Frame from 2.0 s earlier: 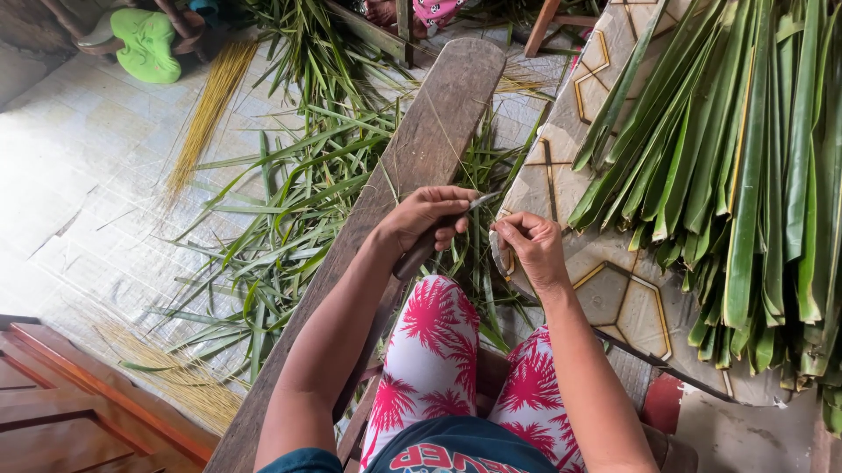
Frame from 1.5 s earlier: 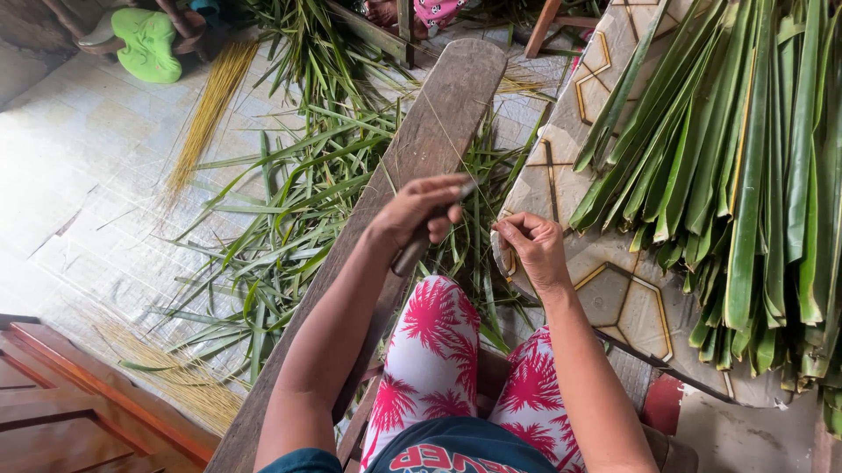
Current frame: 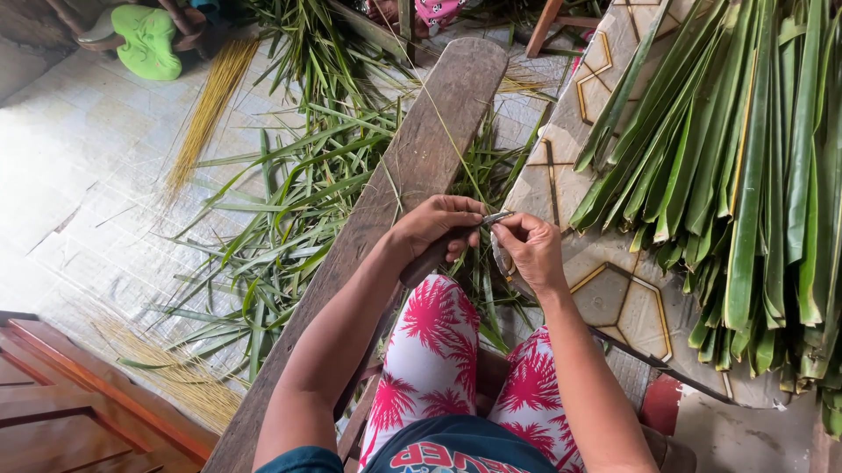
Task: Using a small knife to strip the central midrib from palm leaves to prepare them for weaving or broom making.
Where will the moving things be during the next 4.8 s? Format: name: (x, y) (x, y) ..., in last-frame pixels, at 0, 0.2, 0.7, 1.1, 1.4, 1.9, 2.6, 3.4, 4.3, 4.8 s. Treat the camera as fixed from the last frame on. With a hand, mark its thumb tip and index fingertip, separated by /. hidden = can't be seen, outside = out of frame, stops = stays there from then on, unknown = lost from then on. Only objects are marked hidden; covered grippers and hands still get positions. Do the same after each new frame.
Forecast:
small knife with a dark wooden handle: (451, 240) (441, 228) (395, 199) (353, 183) (368, 190) (416, 216) (459, 244) (439, 219) (376, 180) (439, 228)
thin yellow-green palm leaf midrib: (445, 129) (443, 138) (416, 148) (395, 161) (412, 140) (416, 143) (473, 123) (450, 134) (405, 151) (452, 124)
left hand: (476, 216)/(484, 210) (463, 201)/(471, 195) (409, 161)/(417, 151) (356, 138)/(361, 127) (379, 144)/(386, 131) (434, 181)/(440, 174) (483, 214)/(492, 204) (459, 185)/(467, 177) (372, 134)/(377, 116) (464, 194)/(476, 183)

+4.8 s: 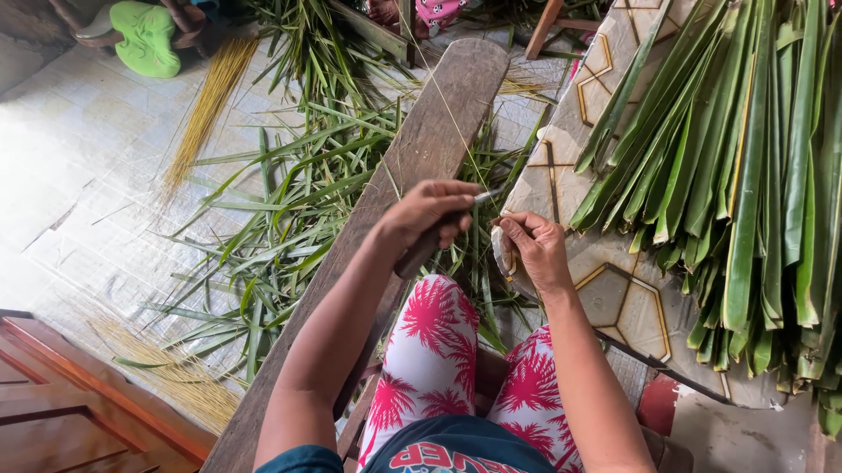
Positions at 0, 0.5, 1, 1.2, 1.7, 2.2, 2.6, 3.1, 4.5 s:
small knife with a dark wooden handle: (441, 229) (421, 212) (413, 208) (446, 233) (416, 209) (357, 175) (414, 211) (393, 188) (393, 196)
thin yellow-green palm leaf midrib: (454, 125) (438, 142) (448, 129) (449, 121) (435, 142) (405, 149) (450, 130) (416, 143) (416, 144)
left hand: (466, 195)/(478, 184) (441, 174)/(447, 164) (432, 166)/(440, 153) (470, 203)/(482, 194) (433, 167)/(439, 156) (351, 124)/(355, 108) (437, 167)/(446, 155) (396, 144)/(402, 130) (404, 153)/(410, 143)
right hand: (501, 221)/(497, 223) (495, 229)/(493, 229) (497, 224)/(497, 224) (497, 224)/(496, 223) (491, 232)/(491, 225) (490, 235)/(489, 234) (499, 223)/(495, 226) (492, 234)/(492, 230) (490, 238)/(491, 231)

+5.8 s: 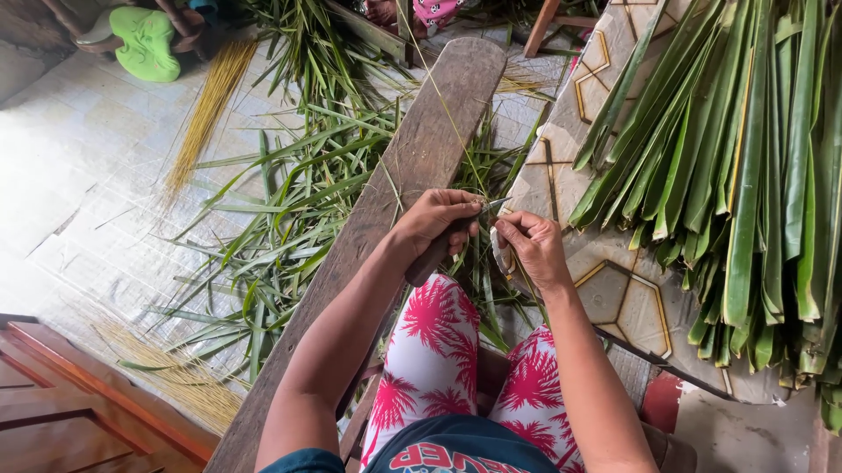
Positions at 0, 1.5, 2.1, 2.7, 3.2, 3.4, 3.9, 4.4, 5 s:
small knife with a dark wooden handle: (451, 234) (449, 234) (394, 198) (347, 173) (444, 230) (451, 236) (386, 190) (443, 231) (418, 210)
thin yellow-green palm leaf midrib: (453, 125) (445, 122) (414, 141) (398, 160) (452, 119) (448, 120) (414, 146) (456, 115) (425, 135)
left hand: (476, 205)/(479, 203) (472, 204)/(479, 198) (408, 153)/(413, 144) (339, 126)/(343, 114) (469, 197)/(477, 190) (474, 206)/(482, 199) (393, 145)/(398, 135) (467, 199)/(477, 191) (436, 172)/(443, 164)

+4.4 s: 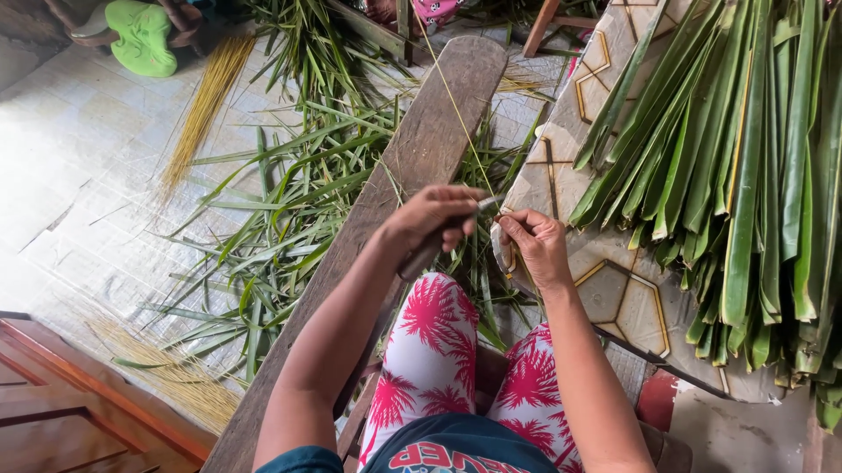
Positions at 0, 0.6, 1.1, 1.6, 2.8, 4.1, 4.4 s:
small knife with a dark wooden handle: (445, 231) (420, 210) (355, 175) (400, 202) (399, 195) (400, 201) (431, 220)
thin yellow-green palm leaf midrib: (459, 116) (428, 135) (404, 152) (439, 120) (416, 137) (768, 390) (654, 279)
left hand: (470, 199)/(480, 192) (438, 172)/(445, 164) (354, 125)/(360, 111) (416, 160)/(424, 149) (413, 153)/(419, 144) (411, 160)/(425, 155) (455, 186)/(462, 186)
right hand: (500, 218)/(499, 222) (493, 227)/(491, 227) (490, 233)/(488, 232) (497, 220)/(493, 224) (493, 226)/(491, 227) outside/(821, 363) (652, 277)/(647, 270)

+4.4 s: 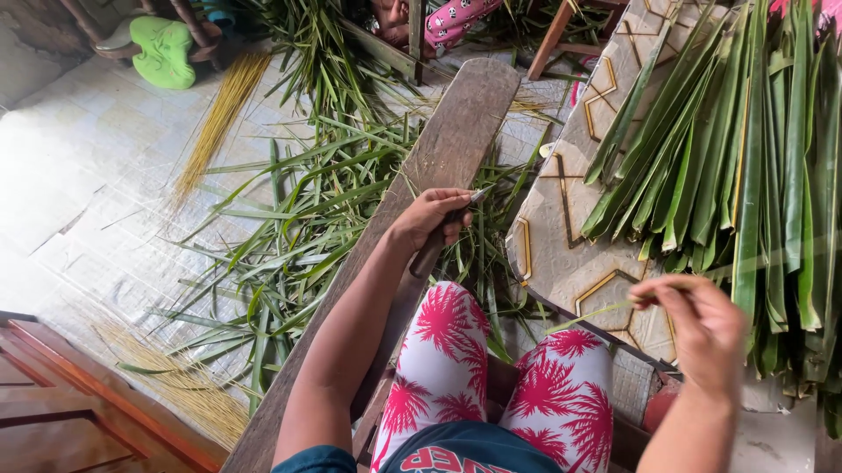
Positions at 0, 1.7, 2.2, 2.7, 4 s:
small knife with a dark wooden handle: (442, 230) (448, 225) (445, 225) (445, 225) (472, 249)
thin yellow-green palm leaf midrib: (658, 292) (431, 138) (433, 144) (444, 162) (442, 135)
left hand: (467, 198)/(473, 199) (464, 198)/(470, 199) (461, 191)/(468, 194) (461, 187)/(466, 187) (495, 227)/(494, 221)

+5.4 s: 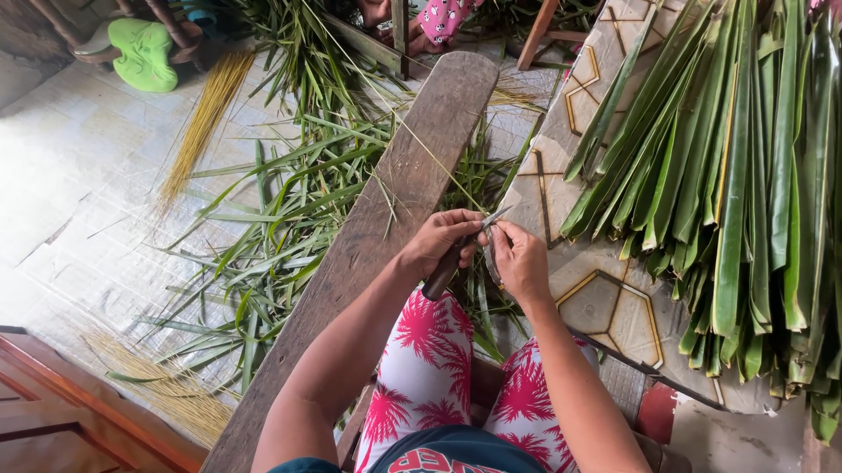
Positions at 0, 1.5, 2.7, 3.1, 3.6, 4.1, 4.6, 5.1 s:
small knife with a dark wooden handle: (462, 246) (451, 237) (457, 253) (426, 226) (403, 215) (449, 248) (408, 218) (351, 193)
thin yellow-green palm leaf midrib: (421, 143) (412, 144) (422, 137) (414, 151) (411, 160) (428, 156) (412, 159) (407, 179)
left hand: (477, 223)/(480, 218) (460, 209)/(463, 207) (474, 227)/(480, 217) (438, 195)/(442, 187) (409, 176)/(413, 171) (464, 217)/(471, 206) (419, 183)/(423, 173) (345, 164)/(345, 153)

